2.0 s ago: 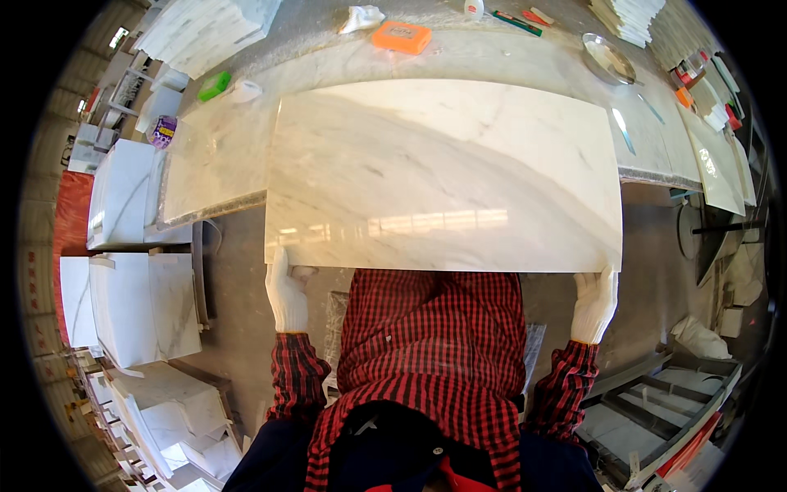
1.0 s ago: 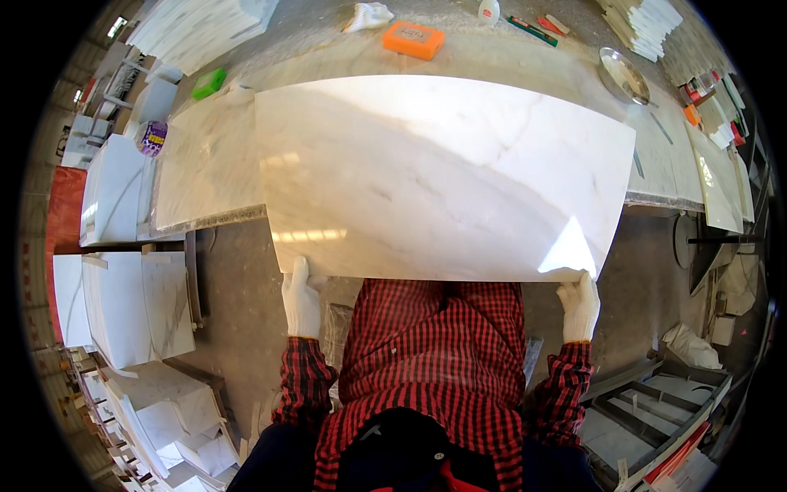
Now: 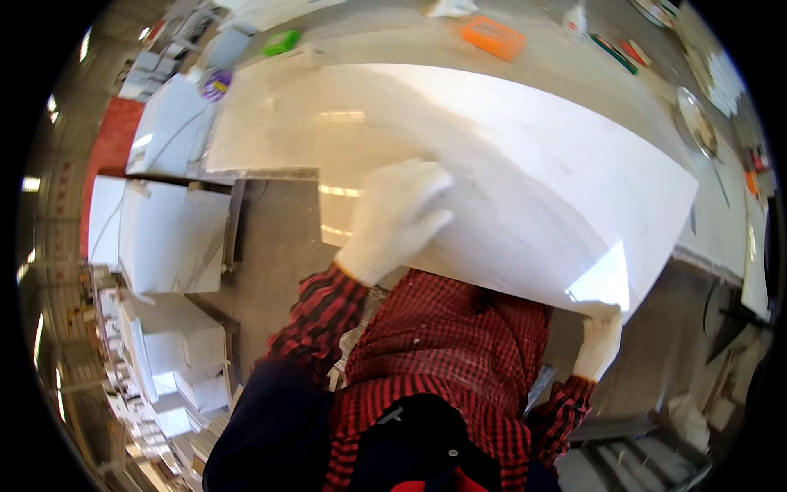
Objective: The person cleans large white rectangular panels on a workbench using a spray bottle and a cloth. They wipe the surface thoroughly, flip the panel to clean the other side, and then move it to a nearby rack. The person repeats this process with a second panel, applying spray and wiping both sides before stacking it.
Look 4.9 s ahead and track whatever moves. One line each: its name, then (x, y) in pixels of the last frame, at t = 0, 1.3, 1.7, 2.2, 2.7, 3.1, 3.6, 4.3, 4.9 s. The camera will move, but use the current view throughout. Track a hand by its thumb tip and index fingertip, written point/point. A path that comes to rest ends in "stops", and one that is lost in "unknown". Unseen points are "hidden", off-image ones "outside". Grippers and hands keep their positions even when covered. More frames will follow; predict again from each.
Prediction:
large white marble panel: (498, 178) (464, 157) (461, 168) (471, 163) (493, 169) (508, 173) (532, 184) (527, 193) (512, 212)
left hand: (447, 214)/(448, 180) (290, 66)/(314, 63) (304, 55)/(327, 55) (291, 58)/(321, 56) (336, 49)/(332, 31) (437, 130)/(430, 44) (460, 101)/(462, 48) (439, 90)/(465, 62) (381, 84)/(367, 46)
right hand: (617, 315)/(612, 304) (650, 279)/(646, 265) (651, 280)/(660, 268) (656, 275)/(657, 274) (652, 280)/(648, 276) (648, 290)/(641, 282) (654, 291)/(649, 289) (649, 302)/(642, 299) (643, 315)/(629, 313)

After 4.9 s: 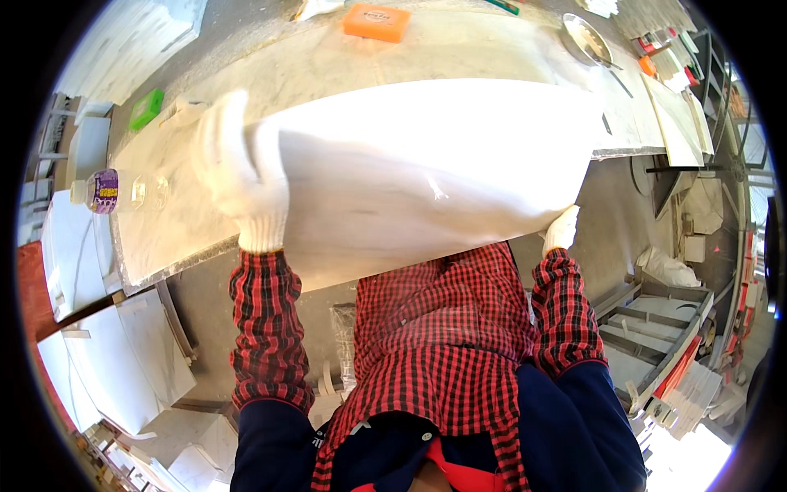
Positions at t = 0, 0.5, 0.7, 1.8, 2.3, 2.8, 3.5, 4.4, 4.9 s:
large white marble panel: (418, 172) (408, 170) (408, 165) (422, 163) (421, 162) (418, 174) (408, 172) (396, 166) (409, 169)
left hand: (266, 123)/(240, 92) (216, 139)/(197, 119) (207, 130)/(190, 106) (205, 110)/(179, 102) (203, 108)/(178, 102) (209, 108)/(185, 104) (214, 107)/(188, 105) (217, 106)/(191, 101) (223, 104)/(200, 102)
right hand: (578, 205)/(564, 209) (573, 208)/(559, 210) (567, 207)/(550, 211) (554, 211)/(532, 216) (497, 165)/(544, 124) (473, 129)/(512, 87) (480, 120)/(517, 88) (369, 108)/(380, 68) (575, 36)/(574, 26)

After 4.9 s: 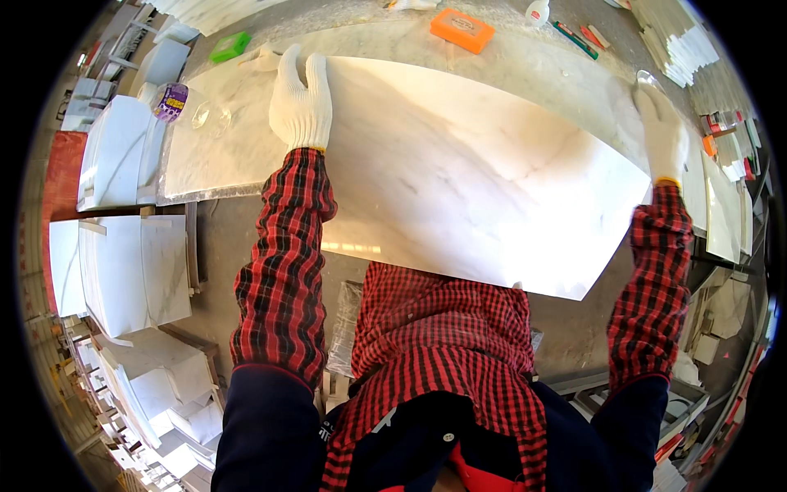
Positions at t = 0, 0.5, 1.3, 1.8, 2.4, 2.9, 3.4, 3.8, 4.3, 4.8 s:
large white marble panel: (465, 172) (471, 184) (475, 201) (483, 204) (483, 208) (480, 207) (480, 206) (483, 202) (460, 175) (448, 170)
thin metal scraper blade: (669, 127) (669, 127) hidden hidden (666, 119) (665, 114) (668, 123) (659, 121) (661, 129) (567, 117)
left hand: (318, 58)/(296, 51) (323, 66)/(302, 62) (326, 73)/(308, 67) (331, 73)/(317, 67) (317, 75)/(300, 68) (315, 78)/(300, 70) (314, 77)/(298, 69) (316, 74)/(300, 65) (335, 65)/(315, 61) (358, 64)/(337, 52)
right hand: (643, 95)/(645, 86) (669, 134)/(673, 120) (666, 141)/(670, 136) (669, 143)/(672, 137) (661, 128)/(659, 128) (656, 120)/(663, 132) (676, 125)/(677, 131) (665, 127)/(660, 127) (669, 135)/(663, 133) (590, 133)/(583, 130)

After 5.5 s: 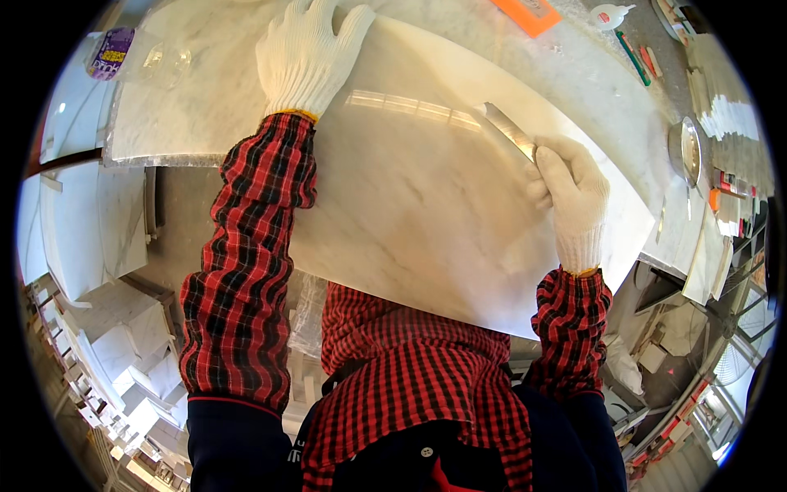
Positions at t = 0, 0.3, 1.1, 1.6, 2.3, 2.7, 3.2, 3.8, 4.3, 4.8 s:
large white marble panel: (453, 170) (451, 168) (461, 174) (454, 190) (446, 186) (447, 184) (449, 184) (449, 179) (456, 177) (460, 184)
thin metal scraper blade: (514, 134) (510, 134) (554, 167) (567, 202) (511, 179) (522, 189) (506, 185) (485, 128) (504, 120) (564, 142)
right hand: (546, 152)/(537, 143) (540, 151)/(536, 138) (579, 189)/(569, 179) (586, 224)/(577, 213) (541, 209)/(544, 190) (535, 213)/(536, 187) (534, 219)/(526, 190) (514, 168)/(508, 139) (535, 156)/(523, 128) (587, 185)/(584, 157)

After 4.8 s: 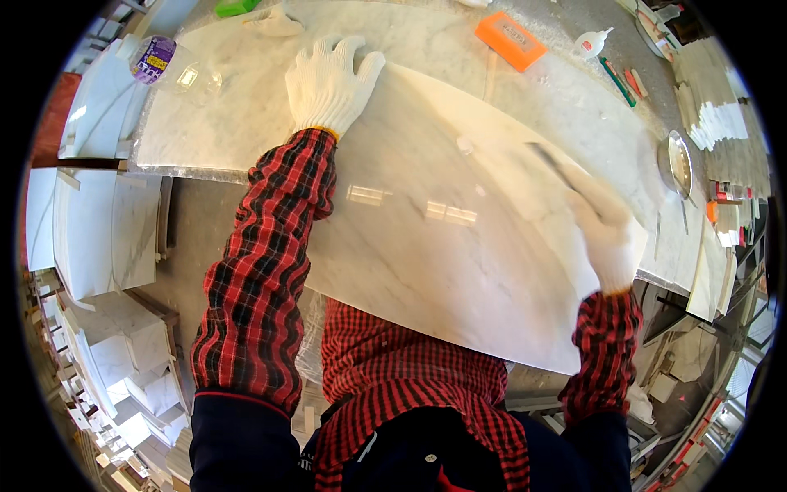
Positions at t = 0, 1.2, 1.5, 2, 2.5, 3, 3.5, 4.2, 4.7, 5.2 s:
large white marble panel: (461, 212) (466, 182) (448, 185) stops
thin metal scraper blade: (553, 165) (602, 191) (611, 197) (604, 166) (600, 164) (611, 162) stops
small white glue bottle with red label: (590, 44) (590, 44) (590, 44) (590, 44) (587, 33) (441, 81) (419, 124) (422, 120) stops
left hand: (374, 59)/(356, 44) (358, 36)/(352, 18) (447, 23)/(445, 3) (572, 45)/(562, 18) (584, 45)/(573, 29) (430, 96)/(419, 83) (408, 124)/(398, 130) (409, 116)/(398, 124) (409, 113)/(398, 123) (407, 109)/(396, 120)
right hand: (578, 202)/(573, 176) (623, 313)/(630, 300) (616, 217)/(617, 202) (605, 179)/(610, 162) (602, 175)/(606, 162) (610, 171)/(614, 157) stops

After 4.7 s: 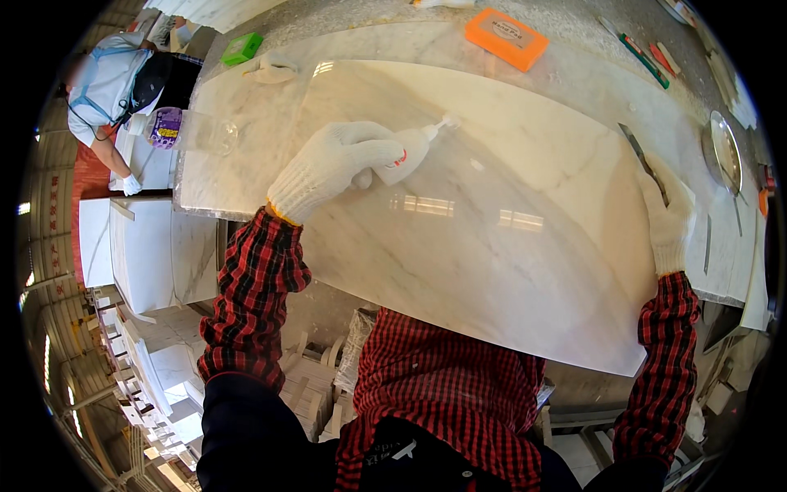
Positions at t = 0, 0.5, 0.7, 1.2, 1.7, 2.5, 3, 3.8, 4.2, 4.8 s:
large white marble panel: (473, 203) (473, 203) (473, 203) (473, 203) (473, 203) (473, 203) (473, 203) (473, 203) (473, 203) (489, 196)
thin metal scraper blade: (646, 164) (646, 163) (645, 162) (646, 162) (646, 163) (646, 162) (645, 163) (636, 163) (638, 163) (666, 145)
small white glue bottle with red label: (408, 154) (408, 151) (408, 149) (411, 148) (406, 157) (428, 191) (400, 152) (574, 20) stops
left hand: (397, 147)/(396, 155) (395, 143)/(395, 152) (399, 140)/(398, 150) (402, 137)/(401, 148) (393, 155)/(393, 166) (418, 185)/(412, 191) (380, 144)/(388, 147) (569, 27)/(550, 9) (527, 9)/outside (324, 191)/(311, 159)
right hand: (648, 177)/(651, 160) (647, 175)/(651, 159) (647, 176)/(651, 159) (647, 176)/(652, 159) (648, 176)/(652, 158) (649, 176)/(653, 158) (648, 176)/(652, 159) (641, 179)/(646, 161) (638, 176)/(643, 158) (681, 170)/(673, 154)

